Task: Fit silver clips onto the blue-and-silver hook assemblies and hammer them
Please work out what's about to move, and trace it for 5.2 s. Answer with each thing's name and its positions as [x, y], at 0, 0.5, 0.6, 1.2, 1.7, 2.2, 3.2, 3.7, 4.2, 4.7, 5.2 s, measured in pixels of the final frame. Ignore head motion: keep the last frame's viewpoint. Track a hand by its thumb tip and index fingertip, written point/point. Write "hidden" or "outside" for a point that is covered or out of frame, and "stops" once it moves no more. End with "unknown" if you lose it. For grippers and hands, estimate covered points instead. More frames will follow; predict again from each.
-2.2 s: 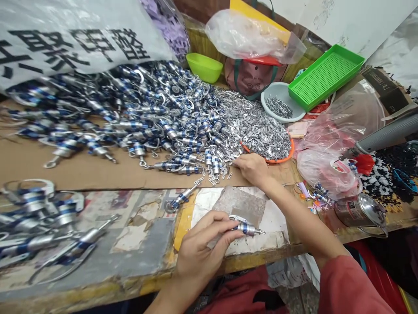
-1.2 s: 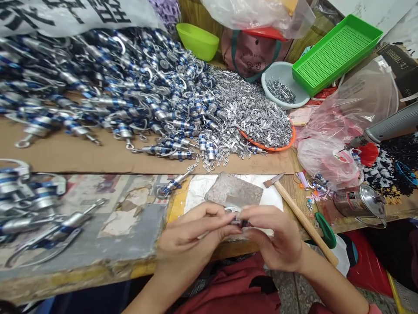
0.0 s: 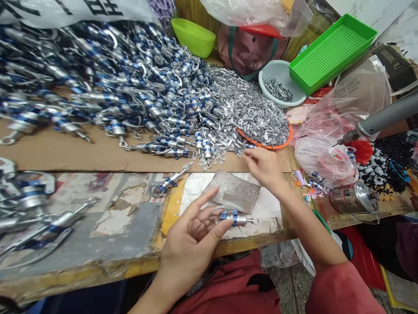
wooden-handled hammer: [297, 213] [297, 213] [297, 213] [297, 213] [287, 195] [276, 216] [299, 214] stops
blue-and-silver hook assembly: [234, 217] [236, 215] [236, 214] [230, 213] [235, 215] [236, 214] [233, 209] [227, 206] [231, 215] [231, 216] [237, 216]
left hand: [231, 217]/[217, 188] [236, 214]/[216, 185] [236, 214]/[217, 185] [234, 214]/[216, 185] [236, 215]/[216, 185] [236, 214]/[212, 184] [227, 212]/[233, 206] [225, 212]/[230, 190] [224, 215]/[228, 216] [233, 227]/[228, 201] [238, 217]/[212, 185]
right hand: [244, 160]/[240, 161] [245, 163]/[234, 161] [247, 180]/[237, 182] [241, 214]/[231, 218] [285, 204]/[284, 194] [284, 228]/[266, 210] [244, 152]/[237, 153] [244, 207]/[230, 221] [246, 228]/[235, 227] [249, 224]/[238, 223] [244, 153]/[236, 147]

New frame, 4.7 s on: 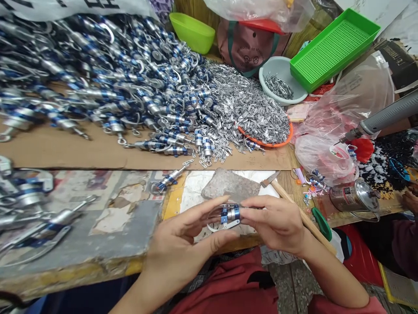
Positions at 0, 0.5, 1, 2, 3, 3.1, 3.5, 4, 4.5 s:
wooden-handled hammer: [300, 214] [300, 214] [300, 214] [280, 204] [284, 186] [283, 181] [308, 214] stops
blue-and-silver hook assembly: [231, 214] [237, 214] [237, 213] [237, 212] [23, 208] outside stops
blue-and-silver hook assembly: [171, 179] [171, 179] [171, 179] [171, 179] [171, 179] [171, 179] [167, 181] [161, 188] [224, 205]
left hand: [233, 224]/[228, 199] [238, 215]/[211, 183] stops
right hand: [249, 222]/[238, 221] [243, 151]/[235, 145] [246, 203]/[239, 206] [294, 221]/[280, 204] [287, 192]/[286, 181] [281, 184]/[279, 175] [234, 154]/[226, 153] [254, 163]/[252, 165] [240, 206]/[230, 208]

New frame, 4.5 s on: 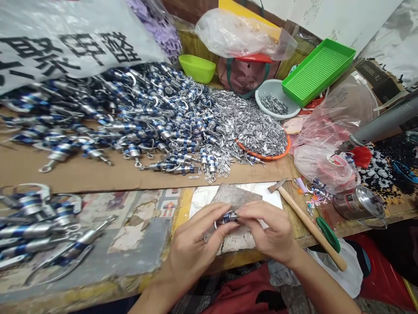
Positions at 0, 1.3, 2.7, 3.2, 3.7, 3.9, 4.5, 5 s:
wooden-handled hammer: [307, 223] [307, 223] [307, 223] [307, 223] [307, 223] [307, 223] [307, 223] [290, 201]
blue-and-silver hook assembly: [229, 217] [237, 223] [243, 225] stops
left hand: [232, 221]/[234, 206] [228, 224]/[235, 226] [239, 223]/[218, 198] stops
right hand: [242, 218]/[233, 219] [250, 238]/[237, 236] [239, 169]/[234, 173] [252, 206]/[243, 207] [241, 215]/[236, 216] [240, 215]/[241, 209] [238, 214]/[230, 218] [287, 204]/[288, 194]

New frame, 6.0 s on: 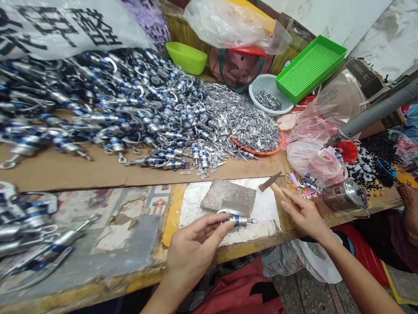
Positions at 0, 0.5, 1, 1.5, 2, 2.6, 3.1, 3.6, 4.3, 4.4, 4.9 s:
wooden-handled hammer: [285, 197] [287, 203] [291, 213] [291, 213] [291, 213] [291, 213] [291, 213] [291, 213] [275, 211] [272, 219] [281, 195]
blue-and-silver hook assembly: [236, 220] [232, 212] [224, 216] [234, 219] [235, 225] [236, 221] stops
left hand: [233, 223]/[227, 214] [225, 212]/[228, 212] [227, 219]/[217, 194] [229, 220]/[230, 218] [232, 224]/[230, 218] [235, 220]/[215, 197] [233, 221]/[210, 196] [233, 221]/[211, 196] [234, 221]/[210, 197] [234, 220]/[211, 197] [231, 224]/[229, 218]
right hand: [284, 205]/[280, 190] [220, 166]/[218, 172] [233, 218]/[226, 223] [244, 234]/[236, 230] [247, 234]/[237, 231] [229, 161]/[218, 152] [246, 213]/[240, 214] [233, 205]/[229, 207] [284, 225]/[261, 211] [279, 226]/[255, 210] [279, 199]/[277, 186]

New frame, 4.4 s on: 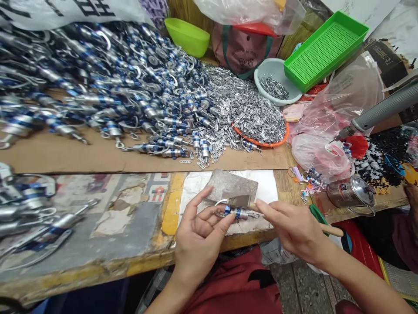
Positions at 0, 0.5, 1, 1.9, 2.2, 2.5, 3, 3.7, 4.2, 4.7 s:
wooden-handled hammer: [274, 213] [283, 189] [288, 194] [307, 212] [307, 212] [307, 212] [307, 212] [307, 212] [307, 212] [276, 200]
blue-and-silver hook assembly: [235, 212] [236, 212] [232, 206] [230, 204] [234, 209] [233, 212] [235, 213] [231, 206] stops
left hand: [234, 212]/[211, 187] [232, 215]/[230, 209] [224, 209]/[224, 205] [225, 209]/[232, 201] [225, 208]/[229, 209] [229, 213]/[231, 212] [237, 211]/[219, 188] [235, 212]/[213, 194] stops
right hand: [281, 220]/[257, 203] [282, 193]/[280, 180] [228, 150]/[224, 153] [234, 203]/[229, 209] [248, 227]/[235, 224] [246, 221]/[233, 221] [224, 152]/[221, 155] [246, 205]/[235, 206] [252, 188]/[245, 187] [282, 208]/[273, 189]

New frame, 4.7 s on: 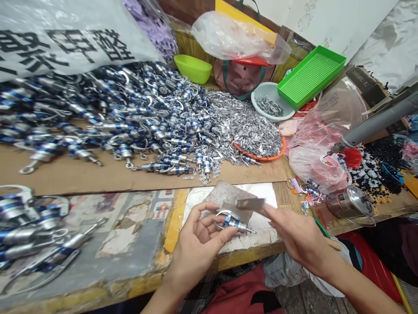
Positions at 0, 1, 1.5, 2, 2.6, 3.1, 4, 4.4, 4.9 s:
wooden-handled hammer: [274, 213] [281, 198] hidden hidden [293, 217] stops
blue-and-silver hook assembly: [157, 167] [157, 167] [157, 165] [161, 153] [224, 214] [228, 219] [237, 215] [238, 213] [226, 214]
right hand: [281, 221]/[271, 202] [281, 204]/[279, 189] [250, 173]/[244, 171] [233, 164]/[226, 163] [229, 214]/[224, 214] [234, 230]/[228, 215] [224, 220]/[222, 217] [227, 215]/[224, 209] [231, 209]/[221, 204]

